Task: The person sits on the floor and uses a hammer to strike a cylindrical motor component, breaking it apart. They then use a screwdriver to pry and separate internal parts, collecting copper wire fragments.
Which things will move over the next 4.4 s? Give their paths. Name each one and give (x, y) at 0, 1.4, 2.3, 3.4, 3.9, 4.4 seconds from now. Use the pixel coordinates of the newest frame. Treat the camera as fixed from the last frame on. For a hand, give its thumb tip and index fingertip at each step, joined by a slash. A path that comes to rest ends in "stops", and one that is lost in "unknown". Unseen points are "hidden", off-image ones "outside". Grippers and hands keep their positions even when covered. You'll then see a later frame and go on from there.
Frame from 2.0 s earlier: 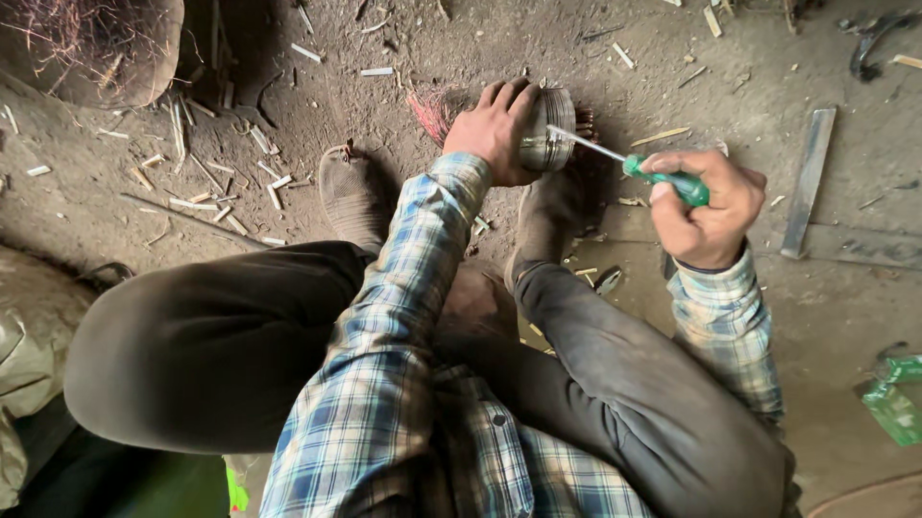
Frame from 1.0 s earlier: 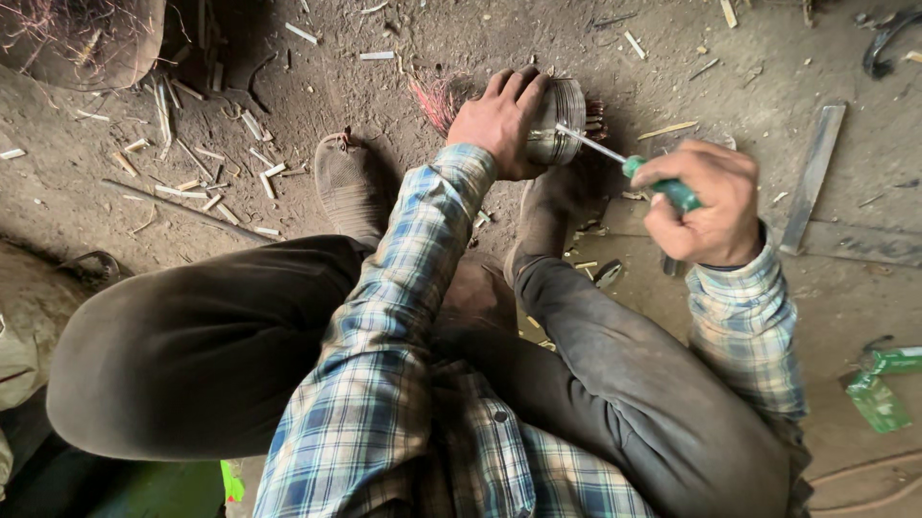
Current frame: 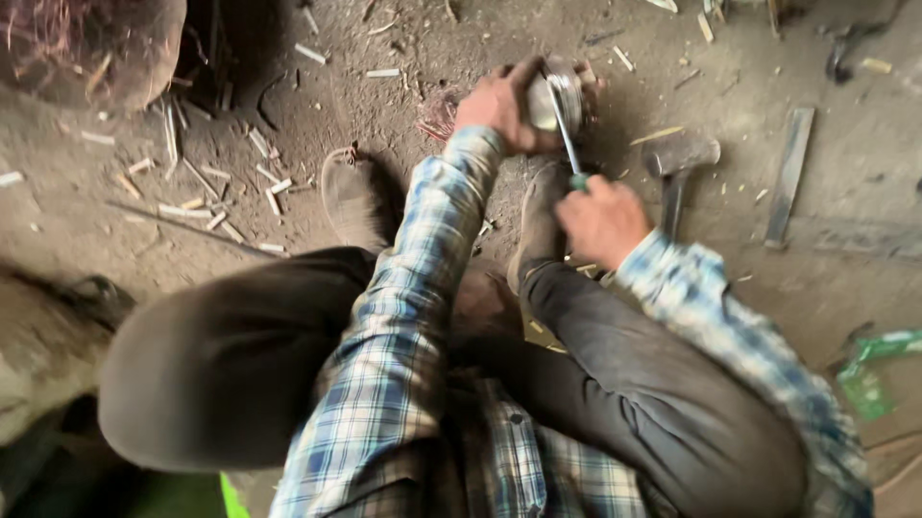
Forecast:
cylindrical motor stator with copper wires: (527, 105) (535, 97) (541, 110) (540, 118) (539, 118) (545, 124)
green-handled screwdriver: (575, 170) (610, 200) (579, 202) (553, 189) (597, 208) (602, 178)
left hand: (553, 155)/(537, 61) (557, 141)/(530, 51) (558, 152)/(540, 57) (546, 171)/(545, 68) (538, 139)/(543, 66) (554, 171)/(533, 74)
right hand: (574, 225)/(567, 219) (621, 219)/(614, 202) (579, 218)/(580, 190) (542, 201)/(550, 183) (595, 219)/(595, 193) (607, 196)/(607, 173)

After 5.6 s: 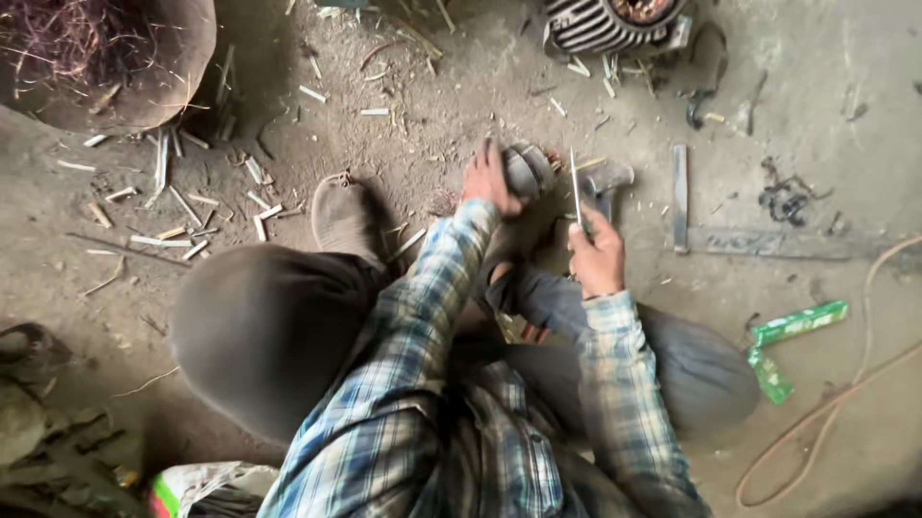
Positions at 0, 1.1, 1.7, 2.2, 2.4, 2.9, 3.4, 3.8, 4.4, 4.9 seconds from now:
cylindrical motor stator with copper wires: (511, 173) (501, 175) (495, 181) (486, 179) (484, 192) (485, 190) (488, 195) (481, 201) (486, 197) (475, 154)
green-handled screwdriver: (581, 213) (529, 219) (498, 223) (532, 234) (524, 235) (524, 232) (506, 233) (491, 240) (518, 244) (513, 216)
left hand: (520, 202)/(488, 139) (497, 191)/(498, 140) (489, 182)/(495, 152) (475, 195)/(479, 144) (477, 204)/(474, 156) (482, 203)/(476, 162) (487, 213)/(477, 166) (479, 206)/(474, 170) (490, 222)/(467, 169) (486, 189)/(459, 123)
right hand: (569, 225)/(570, 206) (531, 225)/(533, 212) (490, 230)/(503, 213) (534, 249)/(529, 233) (527, 246)/(521, 231) (527, 246)/(518, 233) (503, 244)/(505, 229) (484, 243)/(497, 222) (516, 256)/(512, 235) (514, 231)/(510, 211)

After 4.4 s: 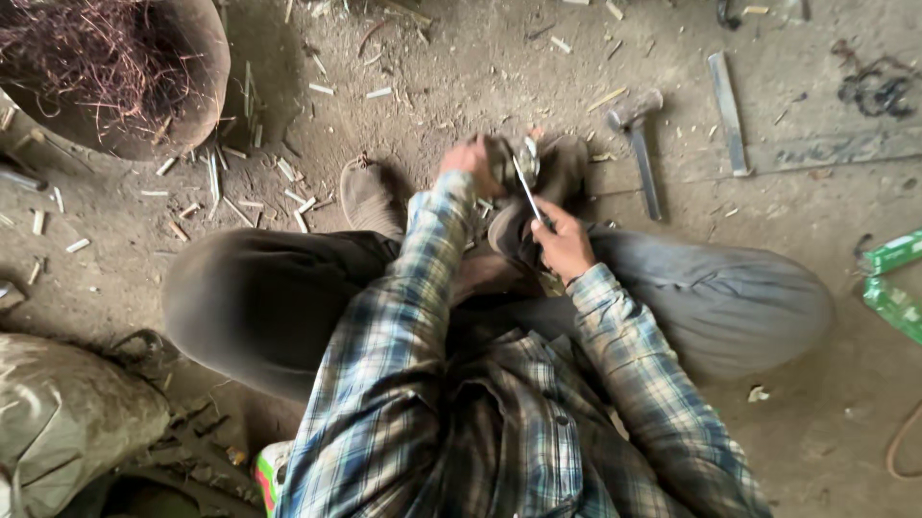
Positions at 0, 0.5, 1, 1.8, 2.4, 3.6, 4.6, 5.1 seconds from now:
cylindrical motor stator with copper wires: (498, 164) (477, 120) (482, 128) (490, 127) (492, 141) (500, 163) (502, 178) (492, 133)
green-handled screwdriver: (534, 209) (523, 179) (531, 165) (488, 182) (524, 183) (539, 203) (523, 197) (895, 286)
left hand: (505, 190)/(476, 137) (495, 155)/(455, 90) (495, 165)/(463, 95) (480, 140)/(468, 106) (485, 163)/(476, 109) (504, 188)/(480, 130) (500, 196)/(489, 164) (507, 168)/(471, 102)
right hand: (532, 221)/(529, 199) (525, 195)/(521, 174) (530, 177)/(524, 162) (478, 194)/(487, 160) (520, 194)/(523, 173) (538, 216)/(534, 198) (509, 218)/(515, 204) (762, 217)/(779, 207)

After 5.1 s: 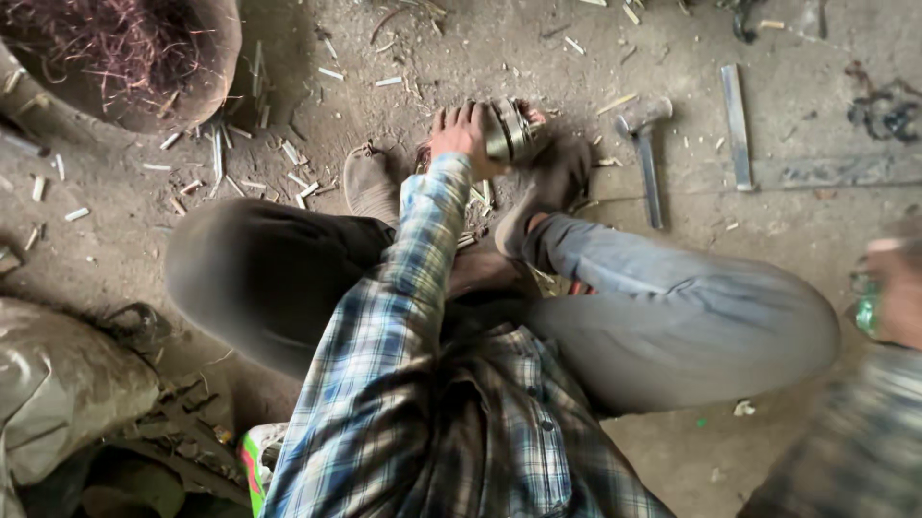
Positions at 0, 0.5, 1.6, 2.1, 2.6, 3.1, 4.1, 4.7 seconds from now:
cylindrical motor stator with copper wires: (493, 134) (486, 126) (507, 125) (515, 128) (532, 136) (532, 122) (544, 126) (539, 129)
green-handled screwdriver: (866, 307) hidden hidden (638, 238) stops
heavy metal hammer: (645, 141) (645, 141) (642, 95) (649, 86) (560, 124) (668, 76) (626, 101) (702, 89)
left hand: (506, 170)/(473, 100) (499, 166)/(469, 94) (513, 162)/(492, 92) (524, 162)/(502, 92) (534, 136)/(524, 94) (535, 158)/(516, 88) (544, 137)/(545, 100) (528, 149)/(541, 115)
right hand: (749, 234)/(765, 225) (697, 236)/(714, 208) (644, 114)/(644, 97) (654, 100)/(670, 70) (588, 139)/(602, 110) (585, 119)/(595, 98) (650, 115)/(669, 103) (626, 112)/(623, 95)

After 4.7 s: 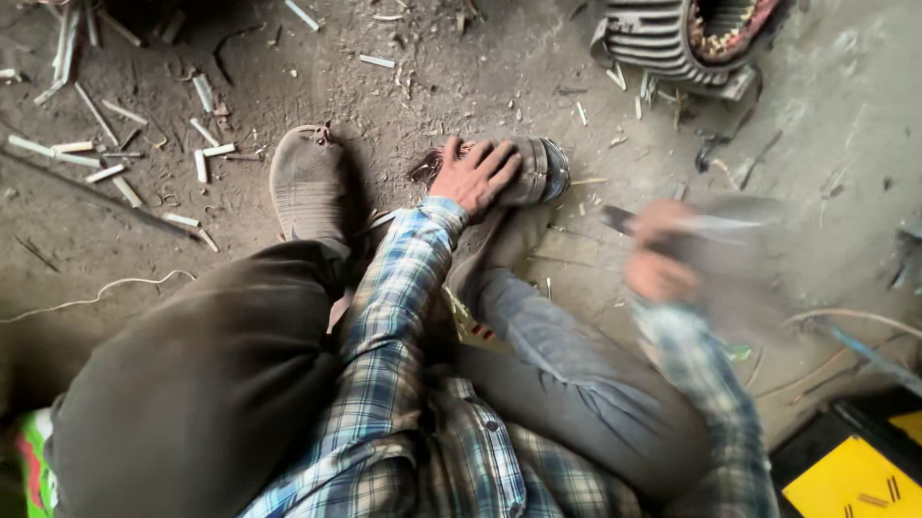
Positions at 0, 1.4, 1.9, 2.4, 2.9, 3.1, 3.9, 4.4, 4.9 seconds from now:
cylindrical motor stator with copper wires: (510, 170) (522, 129) (514, 126) (512, 128) (511, 113) (504, 105) (494, 121) (489, 135) (484, 129)
heavy metal hammer: (706, 252) (746, 273) (577, 180) (576, 166) (653, 205) (592, 181) (581, 157) (590, 198) (570, 181)
left hand: (491, 183)/(518, 158) (522, 173)/(523, 82) (517, 140)/(521, 78) (520, 163)/(523, 79) (519, 155)/(511, 63) (512, 155)/(505, 62) (493, 164)/(519, 84) (489, 161)/(511, 111) (475, 165)/(499, 132)
right hand: (633, 230)/(630, 208) (706, 266)/(699, 241) (579, 192)/(594, 186) (575, 190)/(582, 187) (633, 217)/(614, 215) (568, 185)/(568, 186) (579, 169)/(584, 156) (568, 203)/(574, 208) (569, 179)/(576, 166)

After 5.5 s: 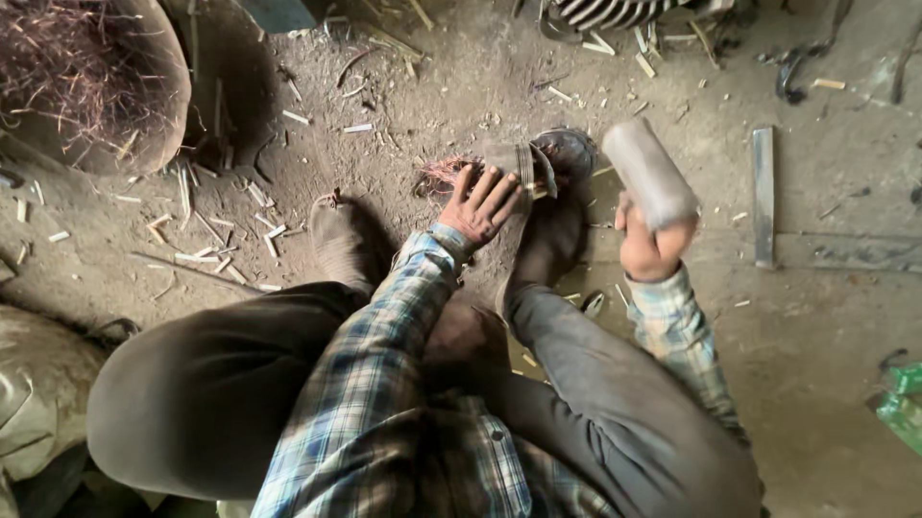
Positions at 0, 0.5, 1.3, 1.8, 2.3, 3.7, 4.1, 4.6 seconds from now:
cylindrical motor stator with copper wires: (506, 171) (506, 184) (501, 198) (500, 187) (512, 207) (517, 212) (514, 223) (517, 220)
heavy metal hammer: (648, 178) (619, 148) (630, 174) (703, 205) stops
left hand: (495, 221)/(518, 192) (497, 228)/(522, 203) (493, 261)/(516, 242) (497, 239)/(515, 214) (523, 251)/(528, 215) (535, 248)/(512, 181) (538, 253)/(513, 188) (539, 250)/(517, 190)
right hand: (636, 202)/(630, 199) (616, 162)/(626, 162) (624, 191)/(630, 189) (579, 195)/(588, 184) (543, 206)/(549, 207) (545, 192)/(549, 193) (542, 199)/(551, 196) (585, 160)/(615, 134)

